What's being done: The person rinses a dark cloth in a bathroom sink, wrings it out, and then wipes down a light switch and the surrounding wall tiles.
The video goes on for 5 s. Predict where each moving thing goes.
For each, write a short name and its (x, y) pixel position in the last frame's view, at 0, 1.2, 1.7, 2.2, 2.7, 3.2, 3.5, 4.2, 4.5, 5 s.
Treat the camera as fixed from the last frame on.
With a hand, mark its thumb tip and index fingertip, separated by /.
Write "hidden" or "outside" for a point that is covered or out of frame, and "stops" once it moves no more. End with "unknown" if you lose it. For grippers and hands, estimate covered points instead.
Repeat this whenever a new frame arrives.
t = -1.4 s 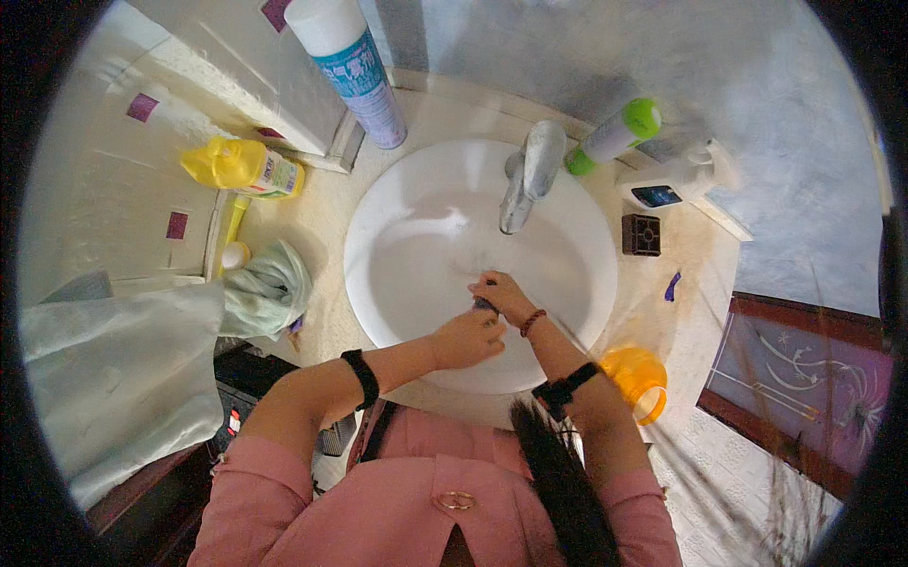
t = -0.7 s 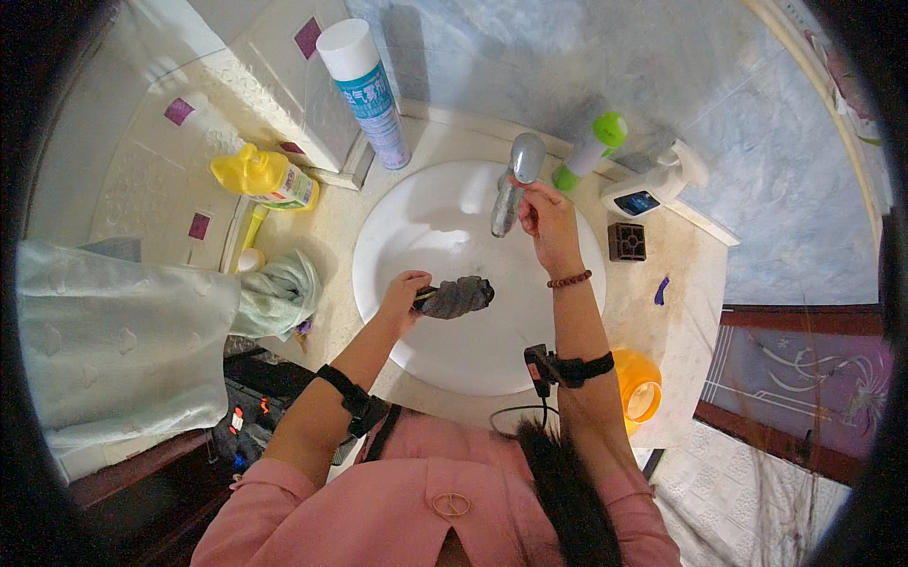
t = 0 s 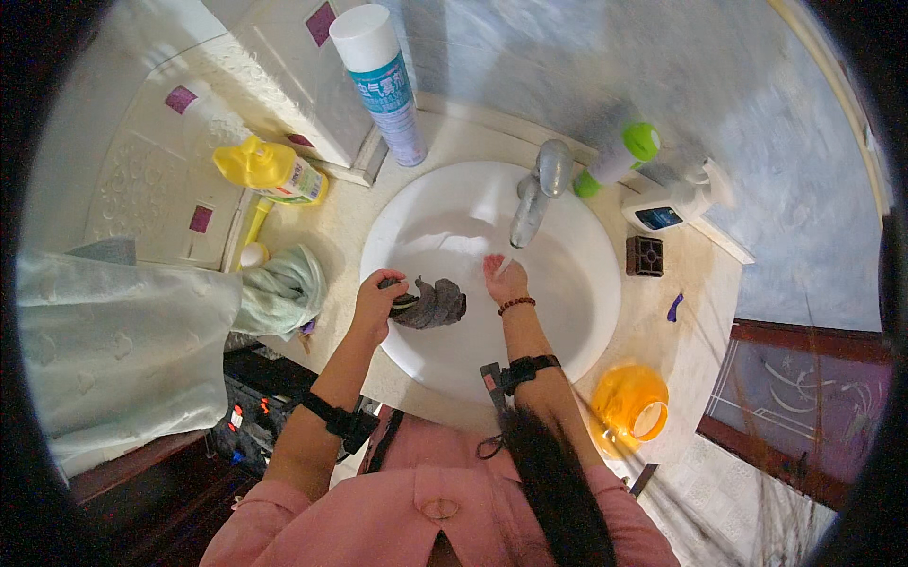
dark grey and yellow-green cloth: (431, 303) (488, 285) (498, 273) (497, 256) (509, 266) (494, 273) (506, 281) (501, 269) (493, 260) (508, 285)
left hand: (426, 280)/(423, 272) (460, 251)/(459, 237) (482, 245)/(503, 249) (490, 258)/(499, 248) (504, 277)/(507, 265) (481, 263)/(465, 236) (493, 268)/(495, 249) (499, 235)/(513, 247) (505, 238)/(520, 247) (510, 247)/(522, 258)
right hand: (527, 250)/(518, 246) (504, 267)/(492, 265) (516, 263)/(524, 254) (499, 269)/(511, 260) (519, 257)/(530, 246) (522, 246)/(518, 241) (519, 246)/(510, 250) (519, 252)/(524, 251) (509, 247)/(516, 249) (516, 240)/(525, 232)

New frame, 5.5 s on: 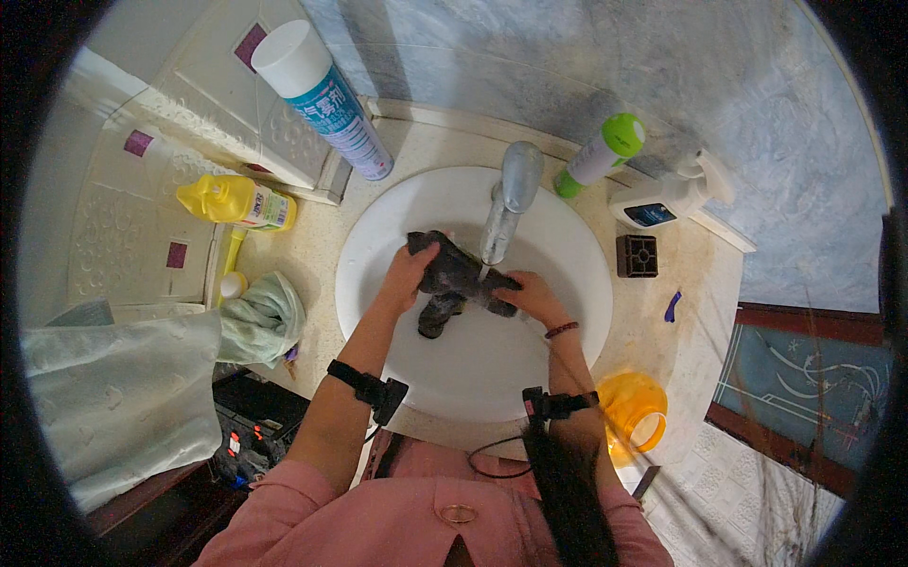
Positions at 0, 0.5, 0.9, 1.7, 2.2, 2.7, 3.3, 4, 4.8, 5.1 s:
dark grey and yellow-green cloth: (454, 279) (456, 284) (453, 274) (444, 277) (462, 304) (451, 291) (442, 275) (456, 269) (476, 285) (461, 291)
left hand: (435, 242)/(443, 244) (462, 268)/(481, 265) (454, 269)/(471, 269) (456, 261)/(474, 263) (475, 245)/(484, 259) (460, 277)/(491, 284) (458, 267)/(466, 273) (458, 268)/(468, 269) (441, 277)/(445, 272) (455, 274)/(473, 271)
right hand: (494, 288)/(501, 287) (478, 278)/(486, 266) (469, 279)/(474, 252) (463, 279)/(470, 255) (463, 281)/(477, 260) (463, 298)/(475, 291) (448, 305)/(457, 282) (455, 277)/(470, 269) (492, 291)/(497, 276) (450, 319)/(451, 293)

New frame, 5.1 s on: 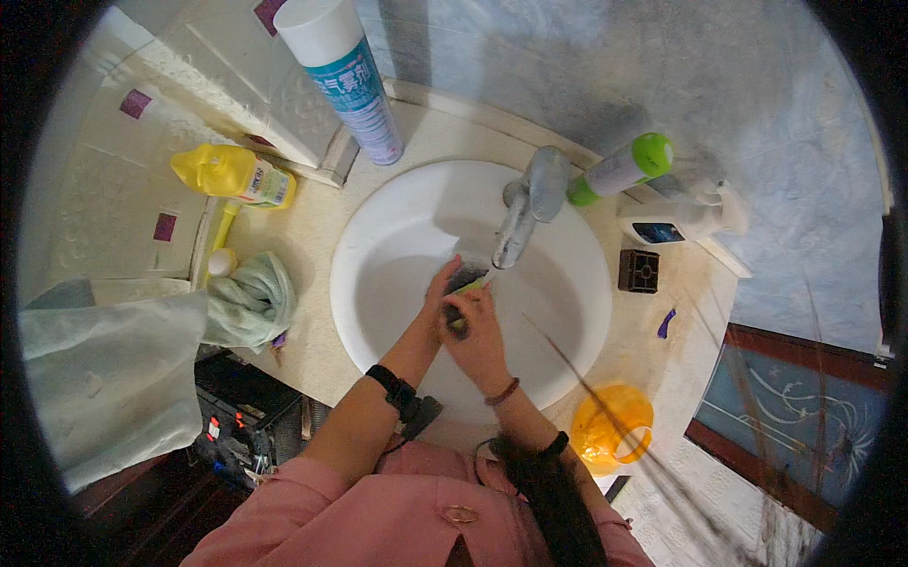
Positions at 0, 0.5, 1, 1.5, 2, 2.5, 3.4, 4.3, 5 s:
dark grey and yellow-green cloth: (464, 288) (458, 270) (462, 268) (474, 273) (474, 273) (479, 279) (474, 268) (484, 297) (485, 290)
left hand: (458, 269)/(476, 268) (453, 258)/(474, 261) (453, 256)/(468, 258) (460, 270)/(484, 280) (467, 253)/(483, 253) (461, 248)/(484, 249) (475, 266)/(486, 264) (477, 260)/(483, 263) (473, 258)/(475, 252)
right hand: (451, 316)/(456, 290) (451, 302)/(461, 290) (453, 286)/(470, 268) (483, 290)/(498, 268) (489, 285)/(504, 270) (501, 283)/(515, 261) (467, 293)/(476, 281) (489, 268)/(498, 262) (482, 306)/(487, 279)

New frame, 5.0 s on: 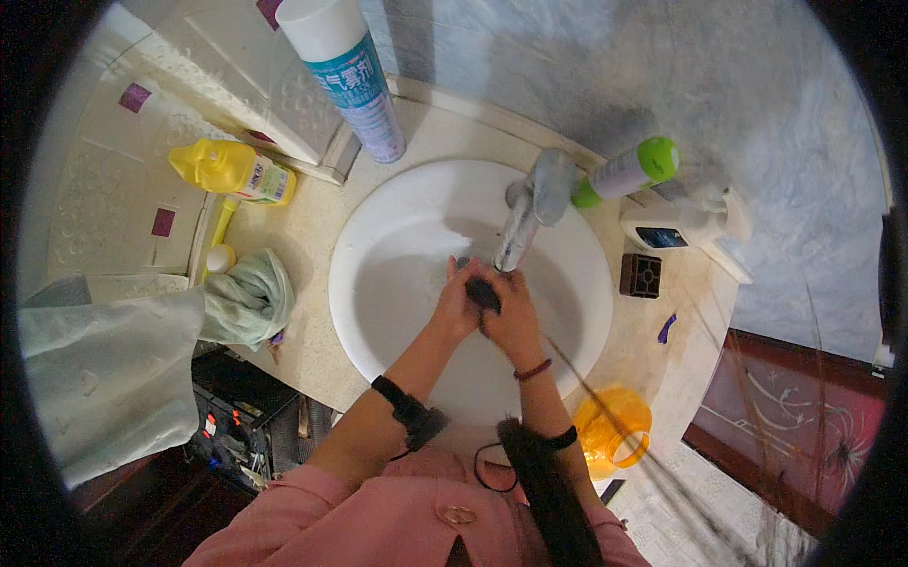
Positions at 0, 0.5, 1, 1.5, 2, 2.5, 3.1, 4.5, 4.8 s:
dark grey and yellow-green cloth: (482, 292) (478, 288) (474, 289) (476, 289) (473, 285) (481, 301) (488, 331) (489, 290) (464, 274)
left hand: (470, 260)/(472, 254) (466, 252)/(486, 256) (474, 264)/(485, 264) (440, 246)/(439, 225) (459, 271)/(482, 278) (489, 264)/(497, 269) (489, 255)/(499, 264) (479, 263)/(496, 264) (453, 262)/(468, 256)
right hand: (479, 308)/(484, 281) (481, 282)/(492, 273) (468, 284)/(479, 271) (494, 327)/(498, 292) (495, 309)/(473, 289) (491, 371)/(473, 357) (508, 395)/(490, 380) (514, 335)/(535, 286) (488, 299)/(504, 263)

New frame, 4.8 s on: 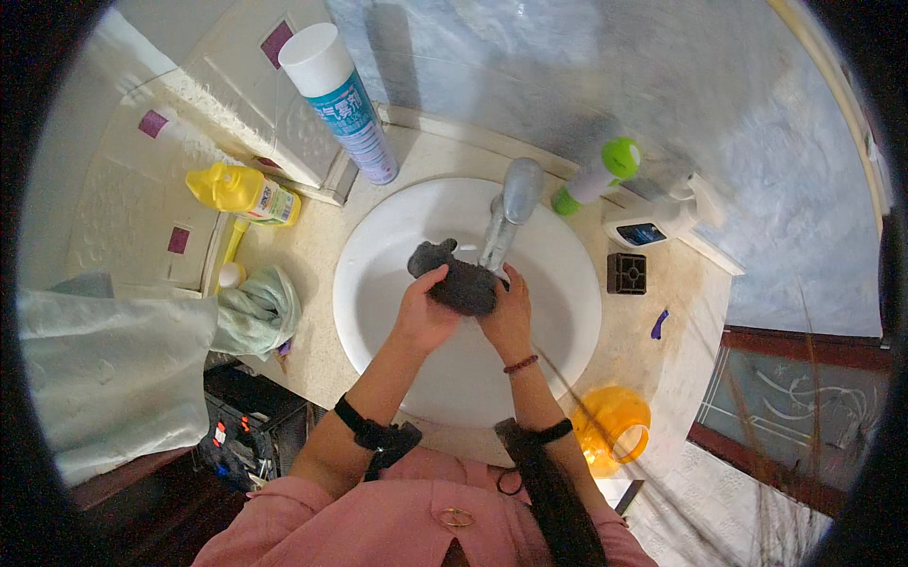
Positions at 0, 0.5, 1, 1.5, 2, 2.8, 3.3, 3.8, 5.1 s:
dark grey and yellow-green cloth: (458, 281) (469, 281) (474, 300) (478, 294) (472, 312) (472, 284) (473, 289) (417, 317) (469, 336)
left hand: (446, 268)/(460, 264) (431, 278)/(454, 290) (473, 271)/(486, 274) (453, 275)/(477, 272) (460, 284)/(485, 293) (469, 276)/(470, 268) (467, 286)/(467, 274) (409, 292)/(407, 290) (462, 329)/(466, 310)
right hand: (483, 305)/(496, 270) (478, 285)/(492, 262) (481, 341)/(483, 319) (504, 289)/(514, 276) (488, 282)/(471, 279) (492, 274)/(487, 274) (488, 270)/(477, 268) (519, 251)/(504, 275) (502, 318)/(488, 313)

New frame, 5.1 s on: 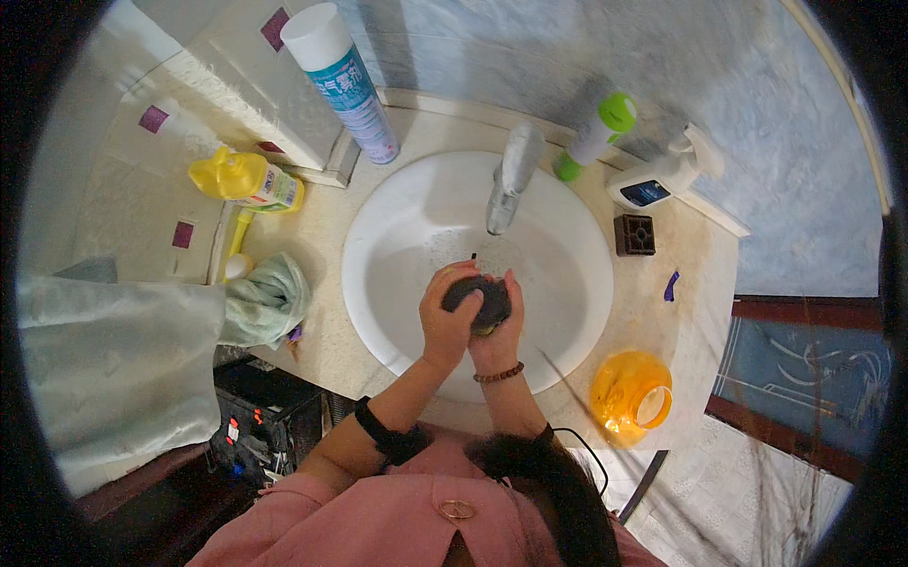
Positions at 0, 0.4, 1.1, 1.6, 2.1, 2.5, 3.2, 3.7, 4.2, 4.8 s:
dark grey and yellow-green cloth: (480, 302) (479, 316) (470, 354) (390, 288) (387, 299) (385, 304) (380, 296) (370, 306) (374, 284) (377, 301)
left hand: (473, 294)/(474, 274) (490, 325)/(492, 318) (478, 359)/(482, 349) (366, 266)/(367, 261) (360, 275)/(364, 270) (358, 279)/(362, 272) (346, 269)/(353, 263) (331, 280)/(337, 271) (338, 257)/(346, 252) unknown
right hand: (511, 281)/(496, 277) (476, 282)/(467, 288) (444, 311)/(439, 324) (469, 282)/(478, 263) (473, 282)/(476, 271) (475, 273)/(476, 267) (520, 297)/(517, 289) (521, 295)/(515, 288) (520, 300)/(511, 291) (506, 305)/(500, 294)

